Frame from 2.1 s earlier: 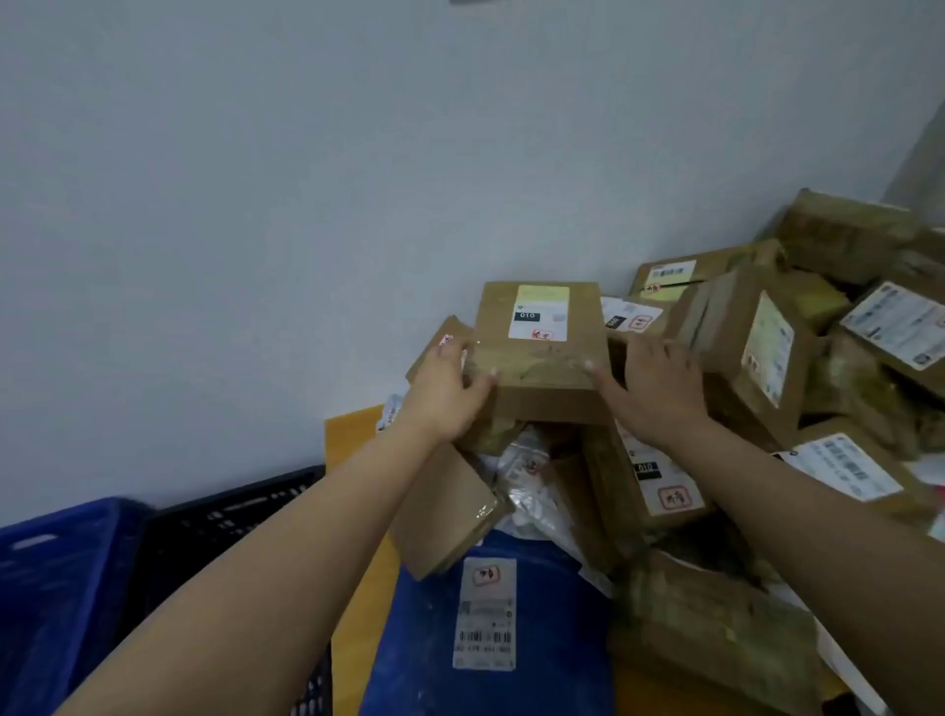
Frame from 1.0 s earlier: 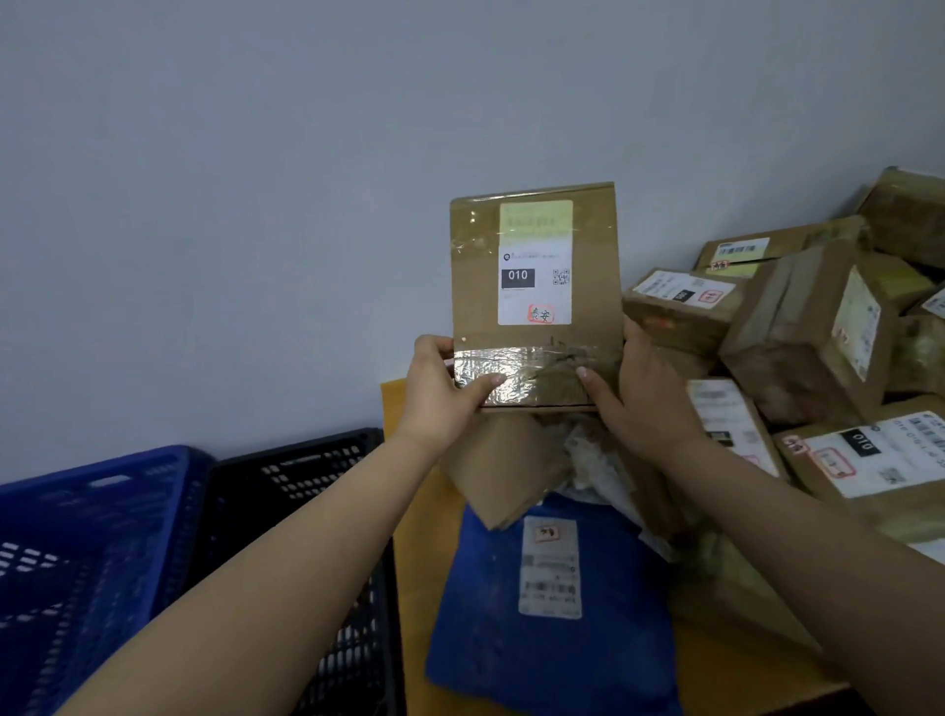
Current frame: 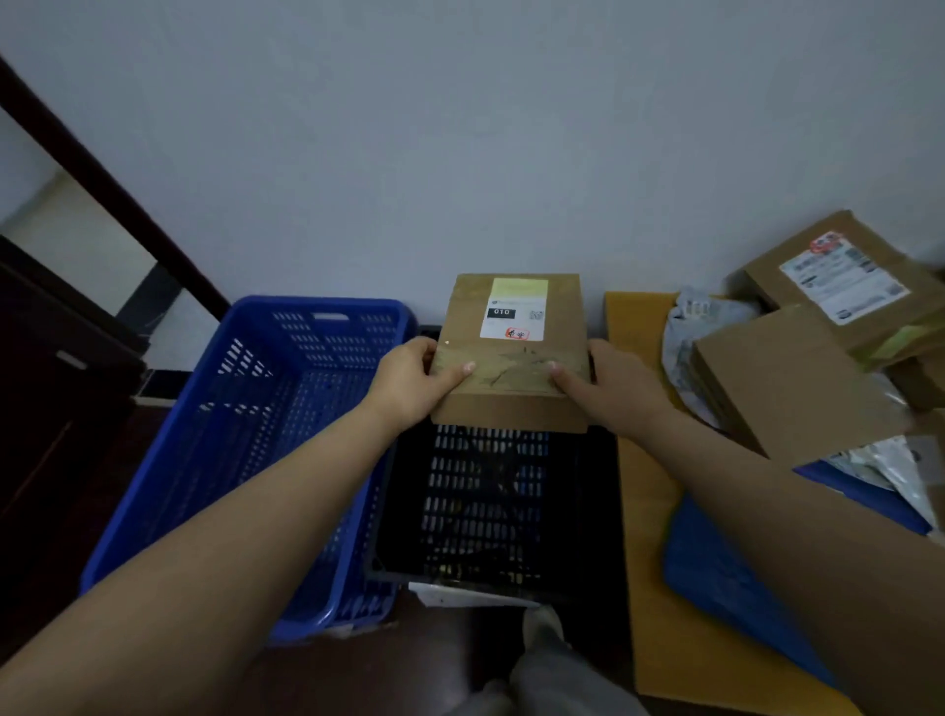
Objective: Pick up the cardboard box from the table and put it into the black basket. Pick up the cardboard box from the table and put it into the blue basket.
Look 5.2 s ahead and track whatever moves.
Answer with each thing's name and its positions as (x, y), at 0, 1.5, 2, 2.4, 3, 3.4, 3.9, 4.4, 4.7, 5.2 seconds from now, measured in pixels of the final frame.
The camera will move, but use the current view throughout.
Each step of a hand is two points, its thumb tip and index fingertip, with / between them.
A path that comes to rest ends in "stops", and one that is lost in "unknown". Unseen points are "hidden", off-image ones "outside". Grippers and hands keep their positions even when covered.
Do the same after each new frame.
flat cardboard box with yellow-and-white label: (512, 347) (473, 424) (470, 425) (475, 437) stops
creased cardboard box with white label and red sticker: (848, 286) (848, 286) (848, 286) (848, 286) (848, 286) (848, 286) (848, 286) (864, 279) (864, 279) outside
left hand: (473, 363)/(450, 348) (460, 457)/(443, 434) (454, 455)/(446, 437) (468, 411)/(468, 382) (629, 227)/(645, 166) (848, 230)/(915, 146) (838, 306)/(817, 251) (822, 369)/(796, 292) (823, 369)/(798, 295) (886, 261)/(830, 237)
right hand: (548, 363)/(572, 360) (489, 460)/(500, 441) (490, 454)/(495, 432) (497, 411)/(509, 376) (657, 242)/(696, 187) (942, 274)/outside outside (906, 275)/(913, 281) (912, 273)/(893, 278) outside

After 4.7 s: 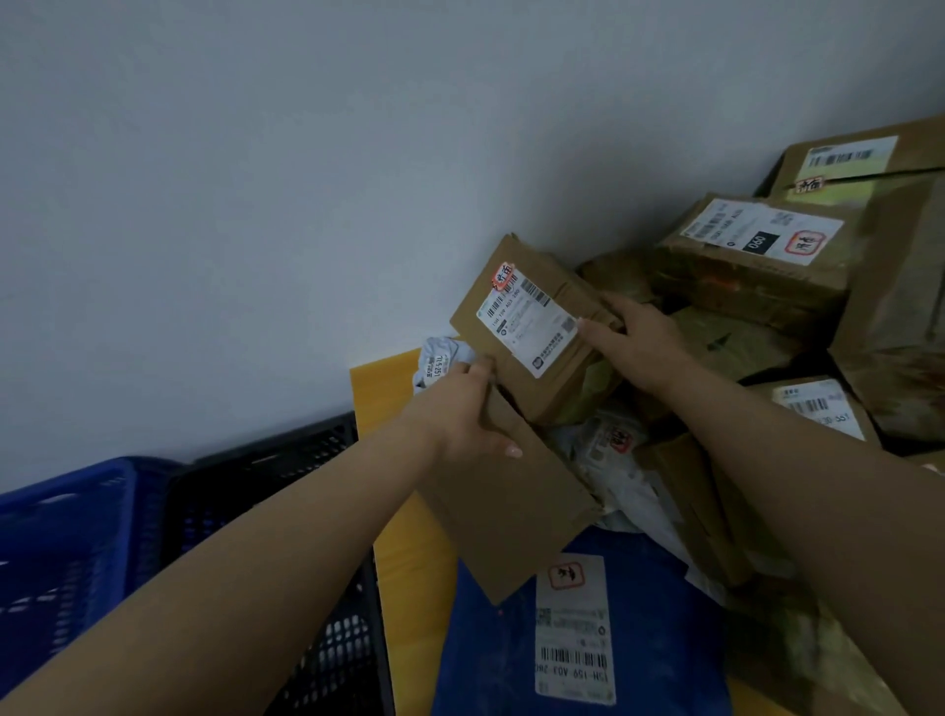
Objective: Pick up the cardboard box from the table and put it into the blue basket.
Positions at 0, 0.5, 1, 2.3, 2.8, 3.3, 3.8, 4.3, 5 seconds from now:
creased cardboard box with white label and red sticker: (534, 326) (541, 243) (330, 269) outside outside outside (48, 615) (74, 583) (64, 597)
left hand: (522, 451)/(491, 353) (499, 342)/(465, 303) (280, 352)/(254, 291) outside outside outside (8, 664)/(18, 641) (57, 637)/(45, 601) outside
right hand: (568, 315)/(582, 298) (639, 262)/(628, 235) (413, 320)/(436, 293) outside outside outside (52, 654)/(96, 619) (91, 613)/(114, 579) (38, 627)/(47, 593)

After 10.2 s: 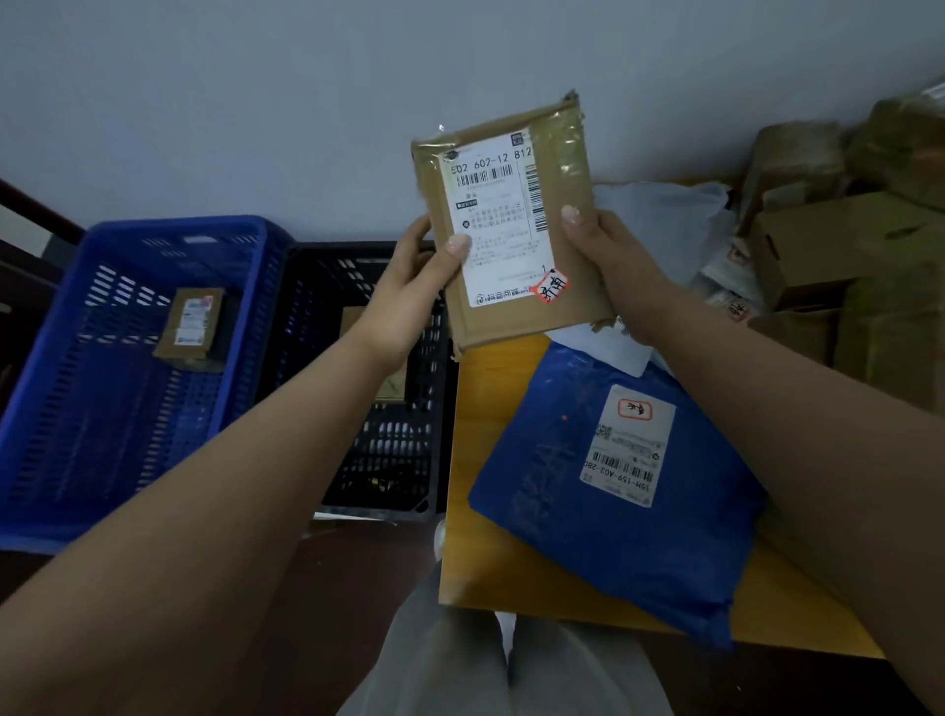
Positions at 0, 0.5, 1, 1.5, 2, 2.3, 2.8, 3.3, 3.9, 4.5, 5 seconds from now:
taped cardboard box with white label and tilted red sticker: (511, 224) (419, 242) (159, 335) (105, 402) (193, 349) (238, 326) stops
left hand: (461, 240)/(440, 217) (375, 259)/(378, 261) (98, 348)/(144, 348) (61, 407)/(73, 407) (166, 361)/(169, 351) (207, 347)/(210, 336) (220, 355)/(214, 323) (191, 347)/(196, 322) (56, 297)/(72, 250) (148, 388)/(170, 304) (565, 683)/(650, 571)
right hand: (567, 213)/(561, 222) (443, 246)/(469, 213) (160, 321)/(215, 311) (109, 390)/(149, 399) (184, 353)/(216, 355) (240, 332)/(267, 329) (246, 336)/(268, 329) (224, 336)/(240, 316) (136, 284)/(159, 252) (256, 434)/(302, 389) outside

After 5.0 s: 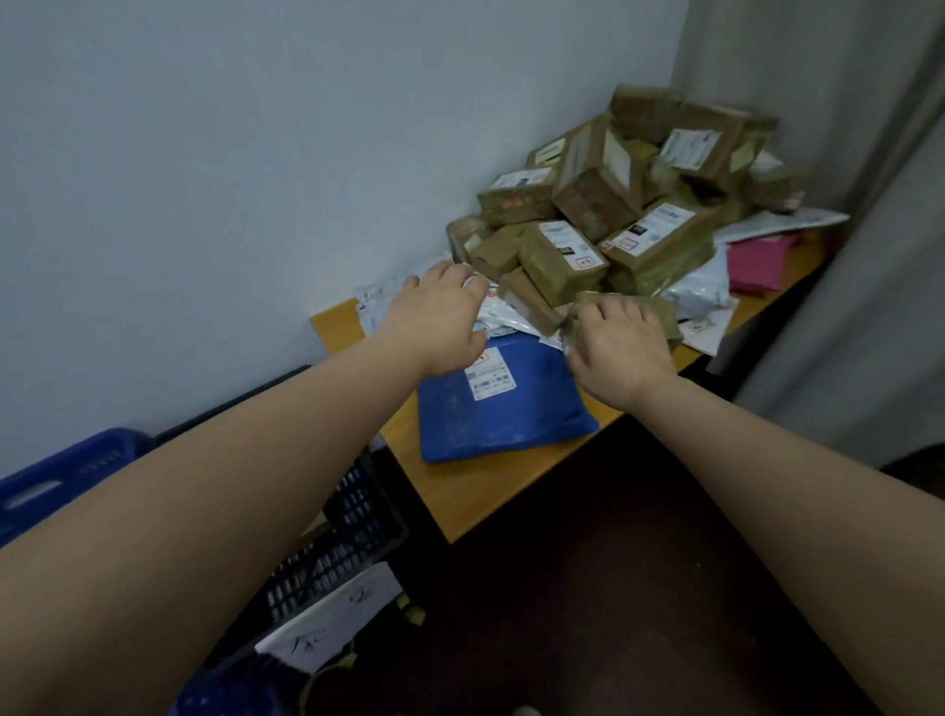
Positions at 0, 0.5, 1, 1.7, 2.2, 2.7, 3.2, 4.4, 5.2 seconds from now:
small taped cardboard box with large white 010 label: (563, 260) (563, 260) (563, 260) (560, 255) (505, 238) (296, 353) (174, 448) (18, 586) (118, 520)
left hand: (485, 327)/(482, 278) (528, 311)/(523, 278) (551, 282)/(536, 272) (569, 264)/(545, 261) (516, 255)/(491, 232) (294, 388)/(253, 358) (154, 460)/(137, 468) outside (66, 599)/(67, 578)
right hand: (568, 345)/(580, 315) (604, 318)/(617, 295) (600, 270)/(611, 249) (594, 249)/(599, 252) (536, 242)/(539, 239) (316, 350)/(325, 330) (187, 442)/(204, 421) outside/(87, 538) (80, 560)/(141, 492)

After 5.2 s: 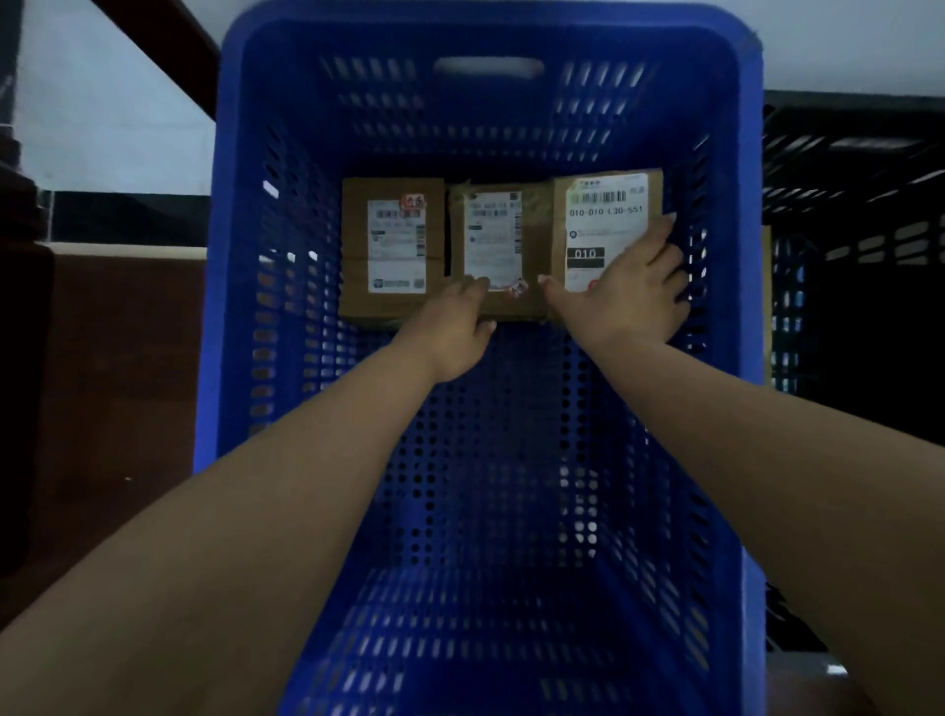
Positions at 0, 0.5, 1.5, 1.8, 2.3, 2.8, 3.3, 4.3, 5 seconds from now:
small taped cardboard box with large white 010 label: (607, 239) (596, 241) (593, 254) (589, 234) (584, 248) (588, 260) (586, 276) (586, 276) hidden
left hand: (494, 319)/(482, 271) (467, 338)/(478, 263) (465, 340)/(470, 264) (460, 345)/(471, 264) (456, 343)/(470, 264) (490, 344)/(479, 282) (519, 373)/(512, 316) unknown
right hand: (538, 276)/(672, 213) (535, 274)/(657, 220) (574, 326)/(578, 230) (585, 303)/(571, 217) (579, 318)/(563, 236) (570, 326)/(571, 254) (602, 381)/(611, 317) unknown

